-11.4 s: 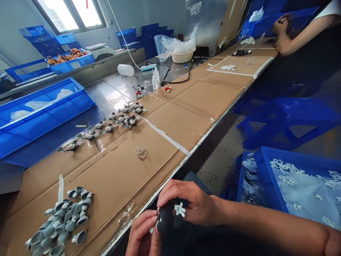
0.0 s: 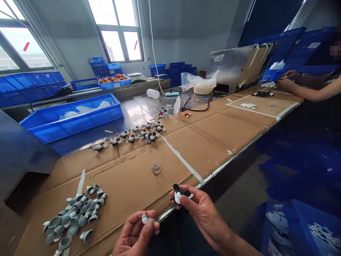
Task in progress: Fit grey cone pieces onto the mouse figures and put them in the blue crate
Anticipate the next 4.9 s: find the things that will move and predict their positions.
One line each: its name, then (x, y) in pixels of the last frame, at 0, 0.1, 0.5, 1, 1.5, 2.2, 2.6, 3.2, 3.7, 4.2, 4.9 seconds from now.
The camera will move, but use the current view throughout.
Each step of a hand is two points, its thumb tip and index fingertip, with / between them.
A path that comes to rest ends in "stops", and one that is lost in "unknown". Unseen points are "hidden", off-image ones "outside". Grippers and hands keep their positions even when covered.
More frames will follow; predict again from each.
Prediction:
black and white mouse figure: (180, 195) (180, 195) (177, 194) (171, 198) (169, 204) (167, 208) stops
grey cone piece with white glove: hidden hidden (141, 215) (145, 218) (154, 222) (152, 228) (151, 227) (152, 228) (152, 231) (145, 221) (142, 225)
right hand: (178, 194)/(174, 188) (178, 194)/(174, 189) (174, 195)/(169, 187) (170, 198)/(164, 187) (169, 204)/(164, 197) (167, 208)/(162, 201) (166, 210)/(161, 206) (166, 208)/(162, 202) (166, 214)/(162, 203) (166, 212)/(161, 203) (167, 211)/(162, 203)

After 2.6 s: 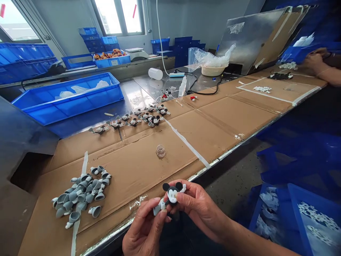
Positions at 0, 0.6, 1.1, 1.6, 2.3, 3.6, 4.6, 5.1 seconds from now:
grey cone piece with white glove: (159, 208) (159, 208) (159, 211) (152, 202) (149, 205) (151, 203) (153, 204) (155, 209)
left hand: (169, 212)/(158, 202) (166, 210)/(156, 199) (170, 213)/(155, 204) (159, 208)/(151, 196) (155, 206)/(151, 196) (152, 206)/(149, 194) (157, 207)/(152, 196) (160, 208)/(154, 200)

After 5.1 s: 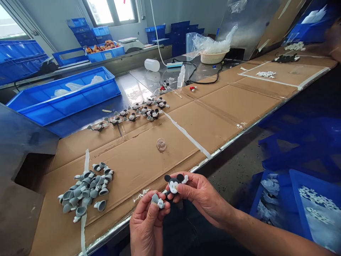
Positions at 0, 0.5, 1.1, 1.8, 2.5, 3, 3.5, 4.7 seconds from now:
grey cone piece with white glove: (157, 201) (157, 199) (159, 199) (157, 197) (144, 194) (136, 193) (131, 191) (149, 192)
left hand: (162, 200)/(157, 193) (163, 201)/(154, 190) (168, 204)/(155, 190) (165, 201)/(156, 191) (148, 197)/(141, 186) (143, 194)/(135, 185) (139, 192)/(129, 183) (152, 197)/(147, 185)

